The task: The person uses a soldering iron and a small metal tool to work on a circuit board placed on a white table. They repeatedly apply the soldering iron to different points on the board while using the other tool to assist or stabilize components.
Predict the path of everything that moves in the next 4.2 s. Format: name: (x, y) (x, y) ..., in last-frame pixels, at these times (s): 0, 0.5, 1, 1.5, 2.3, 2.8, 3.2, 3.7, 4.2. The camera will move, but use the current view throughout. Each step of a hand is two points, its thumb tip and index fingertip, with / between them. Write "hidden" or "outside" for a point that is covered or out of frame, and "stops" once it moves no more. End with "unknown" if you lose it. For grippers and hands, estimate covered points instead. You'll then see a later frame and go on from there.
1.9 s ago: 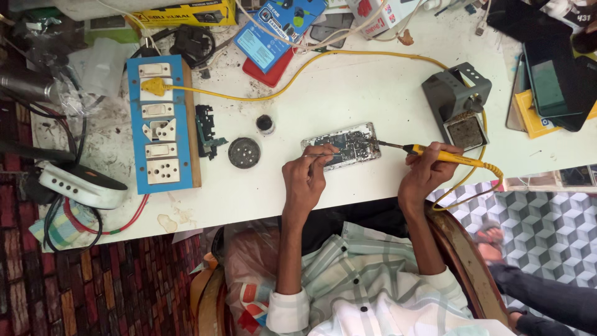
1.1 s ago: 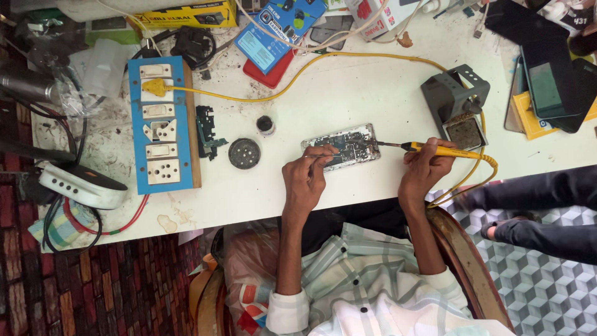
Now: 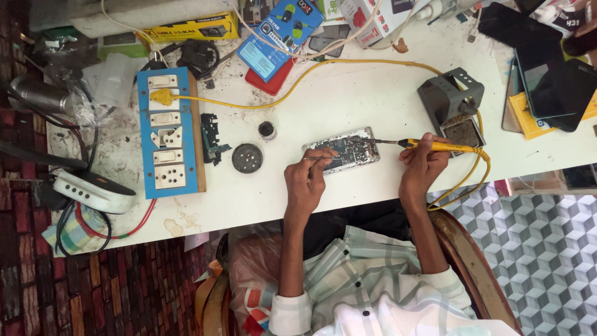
right hand: (429, 135)/(423, 142) (431, 136)/(425, 144) (430, 134)/(424, 142) (430, 135)/(425, 142) (433, 136)/(428, 142) (432, 136)/(427, 143) (434, 137)/(430, 142) (442, 141)/(438, 145) (439, 141)/(434, 147)

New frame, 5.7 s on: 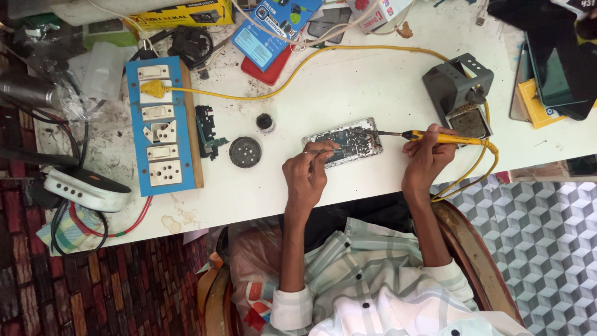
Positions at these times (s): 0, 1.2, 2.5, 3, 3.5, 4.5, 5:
yellow soldering iron: (437, 137) (444, 142) (446, 149) (446, 147) (447, 152) (446, 150) (446, 146)
right hand: (436, 126)/(429, 133) (446, 130)/(440, 136) (448, 138)/(445, 141) (447, 138)/(444, 138) (451, 141)/(446, 142) (448, 140)/(444, 141) (447, 137)/(443, 138)

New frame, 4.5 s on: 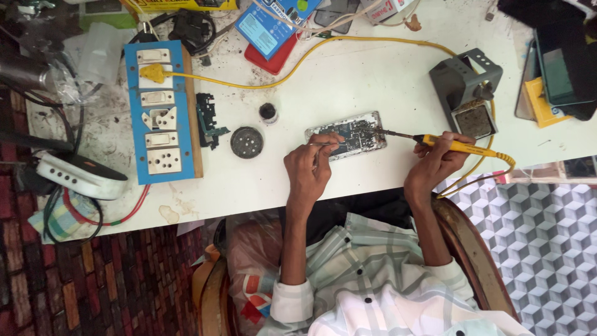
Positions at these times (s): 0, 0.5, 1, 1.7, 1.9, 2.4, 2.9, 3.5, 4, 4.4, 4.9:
yellow soldering iron: (448, 144) (448, 140) (449, 138) (447, 138) (447, 137) (448, 138) (451, 140) (450, 143) (459, 144) (459, 137) (454, 141)
right hand: (451, 134)/(446, 134) (450, 130)/(446, 131) (452, 130)/(445, 129) (450, 129)/(446, 131) (451, 129)/(446, 130) (453, 129)/(447, 129) (456, 130)/(449, 132) (456, 132)/(450, 133) (464, 133)/(452, 141) (458, 128)/(449, 132) (458, 128)/(448, 137)

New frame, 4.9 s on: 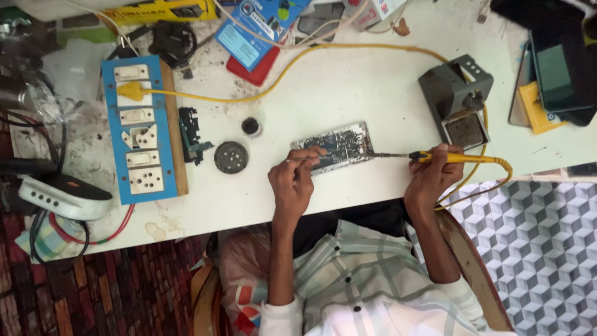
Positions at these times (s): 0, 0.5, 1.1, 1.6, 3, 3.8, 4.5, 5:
yellow soldering iron: (442, 157) (441, 155) (441, 147) (439, 146) (438, 144) (435, 143) (434, 148) (435, 151)
thin metal tweezers: (307, 159) (307, 157) (310, 155) (310, 152) (312, 148) (309, 147) (306, 136) (304, 133)
left hand: (308, 157)/(310, 159) (310, 157)/(313, 160) (313, 153)/(316, 156) (310, 151)/(313, 155) (314, 148)/(319, 148) (316, 148)/(318, 147) (310, 140)/(310, 135) (297, 129)/(303, 129)
right hand: (445, 144)/(436, 152) (442, 144)/(434, 148) (447, 137)/(432, 140) (440, 135)/(427, 140) (438, 133)/(430, 138) (434, 132)/(426, 137) (434, 137)/(428, 143) (436, 139)/(430, 146)

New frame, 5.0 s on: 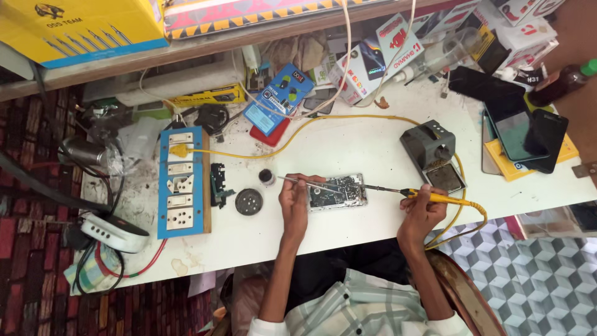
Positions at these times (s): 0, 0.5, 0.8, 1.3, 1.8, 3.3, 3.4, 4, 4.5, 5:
thin metal tweezers: (310, 184) (313, 188) (316, 190) (314, 191) (310, 190) (314, 193) stops
left hand: (304, 180)/(309, 181) (311, 182)/(316, 182) (315, 190)/(320, 189) (315, 192)/(323, 192) (321, 190)/(320, 183) (324, 192)/(325, 189) (327, 194)/(325, 186) (325, 194)/(330, 196) (321, 195)/(320, 194) (324, 193)/(325, 195)

